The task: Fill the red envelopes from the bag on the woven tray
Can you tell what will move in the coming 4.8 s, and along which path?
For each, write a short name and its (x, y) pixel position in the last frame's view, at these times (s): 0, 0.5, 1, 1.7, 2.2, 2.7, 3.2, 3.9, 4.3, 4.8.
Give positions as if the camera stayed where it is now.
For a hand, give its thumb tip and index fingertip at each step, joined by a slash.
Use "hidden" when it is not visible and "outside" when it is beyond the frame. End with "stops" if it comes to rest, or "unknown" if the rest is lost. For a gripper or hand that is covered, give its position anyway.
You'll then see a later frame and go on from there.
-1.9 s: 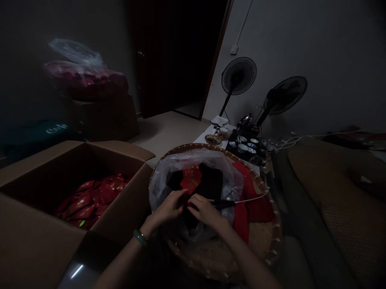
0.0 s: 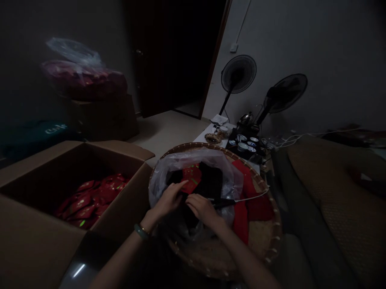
red envelope packet: (184, 201) (184, 203) (186, 202) (190, 203) (190, 207) (192, 206) (189, 209) (187, 205) stops
left hand: (179, 196)/(188, 181) (180, 198)/(186, 188) (182, 197)/(186, 185) (191, 210)/(190, 209) (191, 211)/(194, 205) (192, 203)/(193, 203) (191, 197)/(191, 197) (184, 196)/(188, 193) (180, 197)/(187, 196) (182, 199)/(191, 195)
right hand: (189, 204)/(185, 204) (185, 207)/(185, 206) (190, 204)/(186, 205) (196, 191)/(194, 197) (190, 213)/(189, 203) (193, 199)/(193, 199) (192, 196)/(195, 199) (192, 204)/(188, 200) (192, 205)/(188, 203) (214, 190)/(210, 187)

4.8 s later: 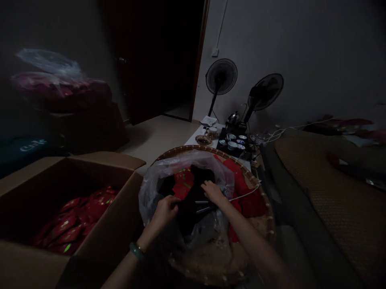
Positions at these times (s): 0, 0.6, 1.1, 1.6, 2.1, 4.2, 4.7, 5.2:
red envelope packet: (180, 210) (180, 210) (180, 210) (179, 210) (180, 208) (186, 213) (186, 216) (183, 208)
left hand: (174, 207)/(183, 201) (173, 207)/(181, 201) (174, 207)/(180, 201) (173, 207)/(179, 201) (174, 208)/(181, 200) (189, 232)/(188, 225) (192, 214)/(192, 214) (190, 215)/(190, 206)
right hand: (207, 192)/(202, 190) (207, 183)/(207, 181) (199, 191)/(199, 183) (202, 185)/(201, 183) (192, 196)/(192, 192) (183, 199)/(189, 203) (190, 193)/(189, 197) (206, 213)/(202, 200)

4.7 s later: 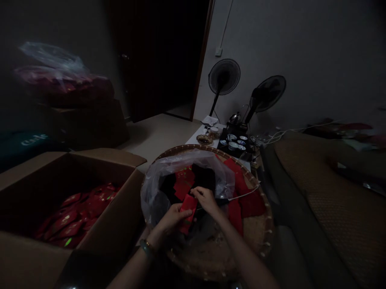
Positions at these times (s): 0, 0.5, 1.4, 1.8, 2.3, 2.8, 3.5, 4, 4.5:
red envelope packet: (188, 214) (185, 205) (205, 204) (205, 206) (203, 207) (204, 206) (200, 206) (196, 211) hidden
black corded heat sealer: (221, 201) (209, 202) (218, 191) (215, 191) (212, 191) (213, 191) (213, 189) (220, 203) (220, 203)
left hand: (194, 211)/(193, 212) (192, 213)/(192, 204) (216, 211)/(211, 206) (215, 223)/(211, 216) (203, 202)/(206, 204) (202, 201)/(199, 212) (199, 203)/(197, 212) (195, 206)/(195, 214) unknown
right hand: (192, 191)/(191, 195) (207, 211)/(203, 199) (210, 197)/(207, 189) (208, 196)/(206, 189) (206, 196)/(204, 189) (208, 197)/(205, 188) (209, 195)/(208, 186) (202, 195)/(200, 195) (198, 196)/(194, 195)

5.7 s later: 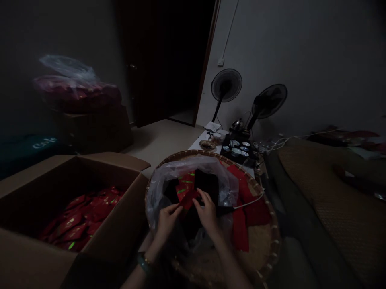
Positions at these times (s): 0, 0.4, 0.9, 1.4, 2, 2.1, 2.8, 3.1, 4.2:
red envelope packet: (188, 201) (190, 206) (190, 212) (190, 212) (195, 207) (195, 206) (191, 206) (190, 207) (185, 203)
left hand: (182, 207)/(183, 203) (185, 211)/(186, 207) (188, 212)/(189, 211) (189, 214)/(190, 212) (185, 211)/(186, 209) (184, 210)/(186, 207) (182, 210)/(183, 200) (189, 207)/(193, 203) (182, 199)/(185, 199)
right hand: (196, 198)/(198, 187) (194, 200)/(195, 188) (197, 203)/(195, 191) (196, 201)/(196, 200) (198, 210)/(199, 211) (199, 209)/(201, 211) (196, 208)/(193, 214) (192, 212)/(186, 210) (187, 207)/(185, 210)

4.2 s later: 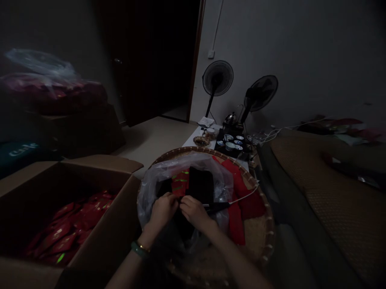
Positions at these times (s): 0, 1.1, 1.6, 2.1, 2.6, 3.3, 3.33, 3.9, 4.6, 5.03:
handful of dark tea leaves: hidden hidden (201, 187) (197, 189) (196, 189) (179, 190) (179, 190) (178, 193) hidden hidden
left hand: (176, 200)/(179, 200) (173, 199)/(179, 194) (172, 200)/(178, 194) (172, 201)/(178, 195) (174, 201)/(179, 196) (171, 201)/(177, 192) stops
right hand: (181, 208)/(180, 211) (200, 191)/(196, 186) (200, 188)/(199, 184) (200, 186)/(198, 182) (201, 183)/(197, 181) (183, 193)/(179, 183) (183, 194)/(178, 183) (181, 199)/(173, 188) (183, 196)/(178, 183) (176, 205)/(172, 199)

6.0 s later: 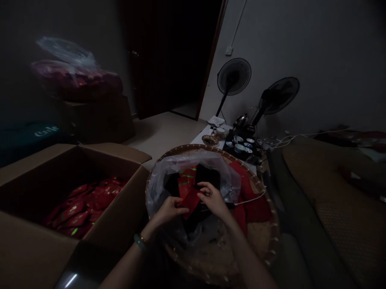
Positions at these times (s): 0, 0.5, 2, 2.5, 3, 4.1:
red envelope packet: (189, 203) (192, 207) (189, 211) (190, 217) (189, 219) (204, 203)
black corded heat sealer: (229, 206) (229, 206) (229, 206) (229, 206) (229, 206) (229, 194)
left hand: (191, 212)/(190, 210) (192, 219)/(192, 215) (189, 201)/(190, 203) (192, 206)/(190, 205) (198, 219)/(194, 218) (212, 207)/(209, 204)
right hand: (197, 194)/(196, 187) (196, 192)/(196, 197) (191, 206)/(190, 205) (194, 203)/(196, 208) (193, 204)/(194, 206) (217, 202)/(214, 190)

